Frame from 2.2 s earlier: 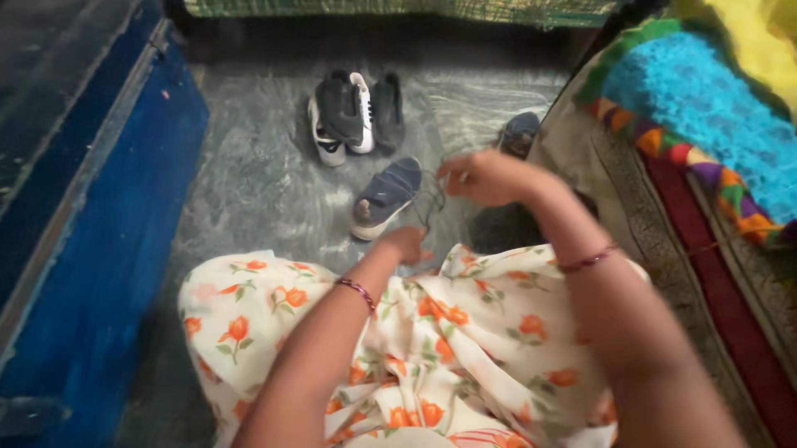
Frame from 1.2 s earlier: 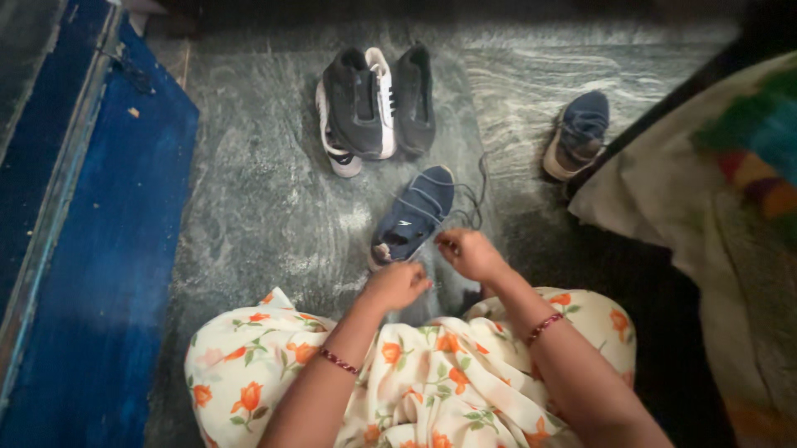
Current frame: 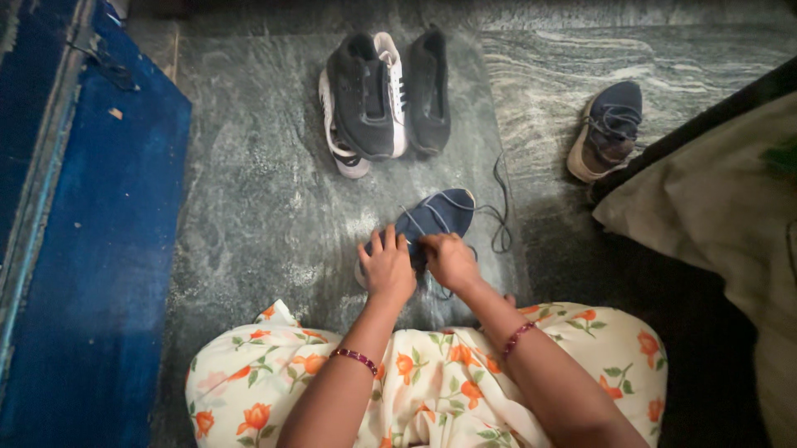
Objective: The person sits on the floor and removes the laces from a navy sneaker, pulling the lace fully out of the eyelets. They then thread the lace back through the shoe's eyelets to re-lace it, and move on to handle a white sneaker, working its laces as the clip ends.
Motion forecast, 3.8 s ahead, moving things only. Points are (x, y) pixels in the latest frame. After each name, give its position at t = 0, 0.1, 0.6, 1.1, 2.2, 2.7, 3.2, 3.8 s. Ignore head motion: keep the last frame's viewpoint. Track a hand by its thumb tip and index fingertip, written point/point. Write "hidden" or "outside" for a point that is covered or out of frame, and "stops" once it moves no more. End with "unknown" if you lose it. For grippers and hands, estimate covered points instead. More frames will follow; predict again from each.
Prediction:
navy sneaker: (421, 230) (421, 231) (403, 234) (401, 238) (405, 241) (402, 236) (393, 236) (393, 234)
grey shoelace: (488, 224) (489, 225) (496, 238) (493, 240) (499, 238) (479, 226) (487, 208) (486, 215)
left hand: (408, 270)/(400, 236) (406, 268)/(400, 234) (385, 252)/(390, 232) (406, 270)/(411, 261) (410, 267)/(414, 257) (410, 266)/(409, 256) (407, 264)/(405, 254) (404, 264)/(404, 253)
right hand: (429, 249)/(421, 239) (425, 253)/(415, 246) (525, 245)/(513, 238) (442, 285)/(431, 258) (435, 281)/(444, 277) (517, 186)/(520, 188) (460, 229)/(454, 218) (435, 297)/(425, 281)

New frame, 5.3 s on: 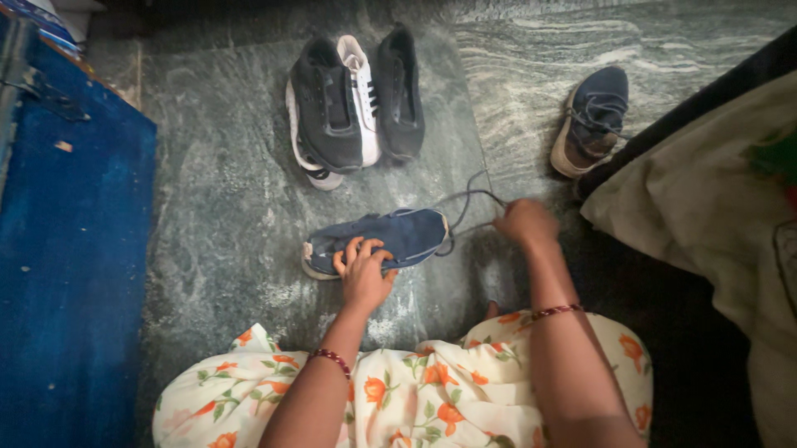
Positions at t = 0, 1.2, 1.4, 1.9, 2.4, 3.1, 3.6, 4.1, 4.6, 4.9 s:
grey shoelace: (471, 205) (469, 199) (471, 197) (467, 207) (479, 233) (474, 239) (509, 244) (523, 234) (498, 247) (496, 229)
left hand: (392, 273)/(389, 261) (398, 273)/(393, 262) (402, 273)/(392, 247) (399, 276)/(386, 230) (401, 272)/(385, 232) (401, 272)/(388, 235) (404, 279)/(390, 238) stops
right hand: (495, 223)/(506, 218) (457, 237)/(467, 233) (430, 239)/(426, 221) (416, 244)/(408, 227) (482, 242)/(479, 247) (484, 240)/(483, 219) (412, 243)/(407, 231) (450, 276)/(442, 276) (535, 229)/(528, 233) (511, 196)/(517, 179)

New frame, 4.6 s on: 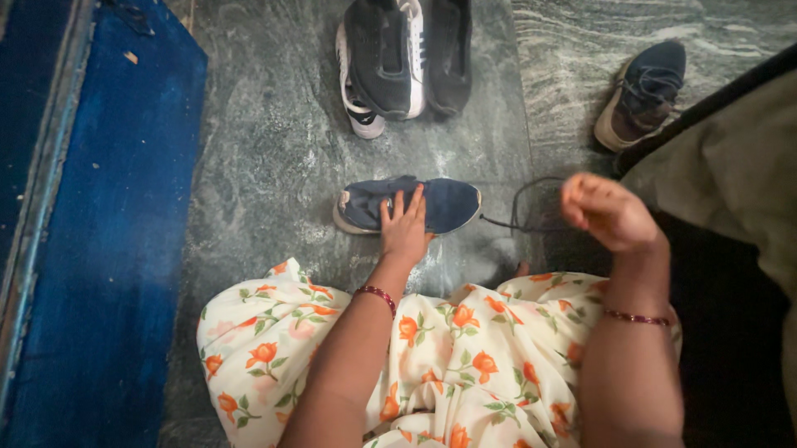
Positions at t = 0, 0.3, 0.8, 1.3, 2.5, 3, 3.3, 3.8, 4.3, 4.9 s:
grey shoelace: (529, 209) (524, 196) (538, 199) (539, 201) (547, 194) (542, 206) (541, 207) (541, 208) (543, 208) (542, 193)
left hand: (431, 237)/(420, 196) (430, 238)/(419, 198) (430, 240)/(422, 202) (433, 236)/(423, 197) (434, 208)/(424, 195) (424, 201)/(425, 200) (422, 202)/(424, 200) (424, 203)/(424, 200) (429, 202)/(426, 196) (440, 230)/(429, 191)
right hand: (572, 192)/(564, 197) (546, 162)/(554, 146) (441, 206)/(447, 184) (457, 214)/(457, 215) (469, 205)/(471, 184) (445, 224)/(443, 202) (442, 219)/(440, 200) (443, 208)/(447, 202) (491, 164)/(494, 161) (581, 181)/(582, 170)

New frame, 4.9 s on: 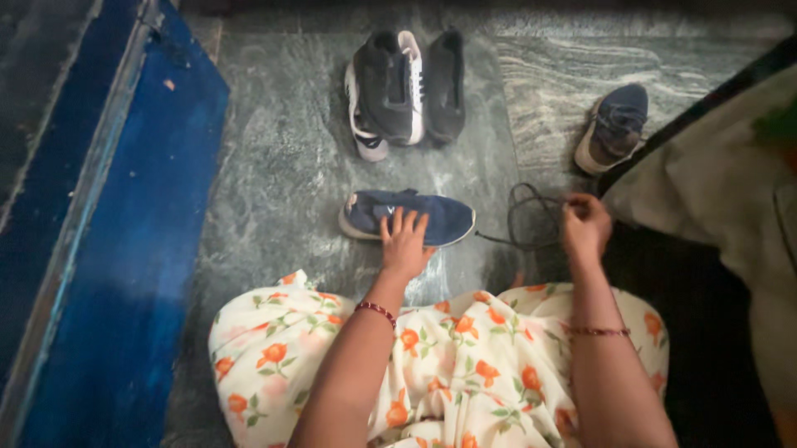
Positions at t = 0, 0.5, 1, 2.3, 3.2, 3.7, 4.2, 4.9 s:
grey shoelace: (529, 214) (525, 207) (524, 210) (526, 213) (512, 211) (481, 200) (446, 194) (391, 207)
left hand: (434, 248)/(425, 211) (367, 200)/(362, 191) (373, 197)/(343, 177) (356, 201)/(346, 189) (437, 228)/(432, 209) (411, 209)/(409, 219) (295, 183)/(290, 171) (444, 253)/(444, 252)
right hand: (564, 202)/(565, 192) (515, 228)/(508, 218) (498, 237)/(492, 231) (508, 224)/(507, 220) (462, 241)/(468, 229) (554, 182)/(573, 159) (601, 201)/(613, 194) (457, 250)/(454, 247)

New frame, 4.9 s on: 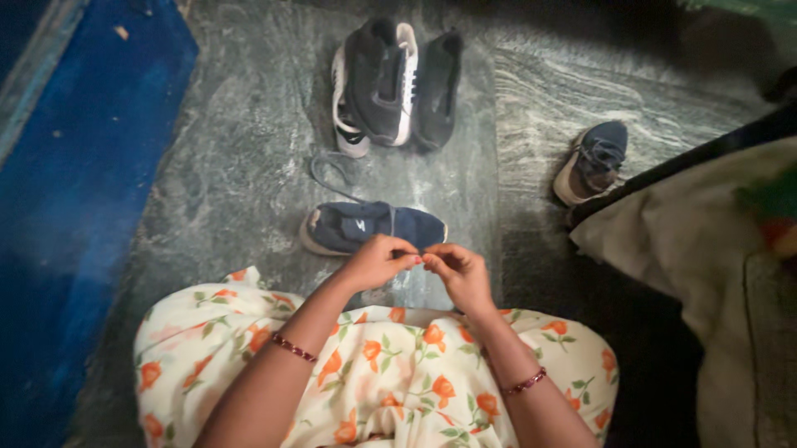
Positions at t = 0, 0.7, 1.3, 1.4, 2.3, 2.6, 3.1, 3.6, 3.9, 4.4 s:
grey shoelace: (367, 203) (371, 206) (373, 204) (402, 242) (425, 234) (413, 233) (430, 242) (416, 263) stops
left hand: (416, 259)/(416, 258) (409, 248)/(408, 247) (409, 251)/(401, 252) (413, 250)/(401, 255) (411, 243)/(407, 248) (417, 266)/(410, 259) (414, 260)/(412, 259) (413, 259)/(414, 242) (416, 255)/(421, 250) (388, 233)/(386, 219)
right hand: (430, 258)/(427, 253) (436, 250)/(430, 262) (418, 261)/(418, 275) (424, 263)/(420, 281) (468, 231)/(455, 246) (423, 249)/(424, 256) (449, 235)/(433, 234) (420, 254)/(416, 274) (426, 249)/(414, 262) (430, 252)/(425, 243)

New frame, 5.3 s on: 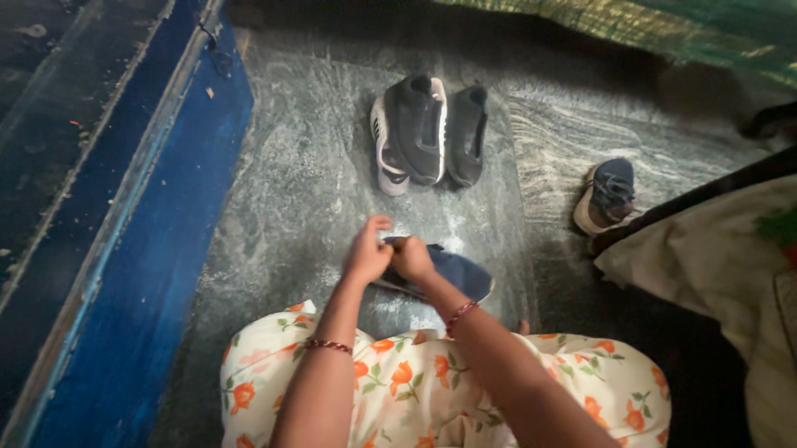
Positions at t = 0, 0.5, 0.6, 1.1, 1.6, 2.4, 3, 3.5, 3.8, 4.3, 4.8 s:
navy sneaker: (432, 271) (421, 279) (419, 281) (472, 169) (463, 121) (459, 125) (459, 125) (459, 125) (459, 125) hidden hidden
navy sneaker: (606, 197) (606, 197) (606, 197) (606, 197) (606, 197) (607, 195) (415, 256) (406, 249) (408, 253) hidden hidden
left hand: (388, 240)/(389, 212) (387, 252)/(369, 219) (379, 261)/(362, 228) (373, 215)/(356, 204) (406, 249)/(395, 232) (392, 342)/(394, 305) (390, 301)/(375, 274) (409, 281)/(380, 242) (396, 268)/(376, 230) (299, 267)/(264, 235) (371, 274)/(364, 260)
right hand: (378, 241)/(385, 243) (446, 300)/(457, 258) (444, 299)/(458, 271) (487, 220)/(481, 220) (470, 165)/(478, 163) (585, 204)/(613, 199) (428, 325)/(412, 302) (435, 302)/(434, 265) (506, 255)/(498, 226) unknown

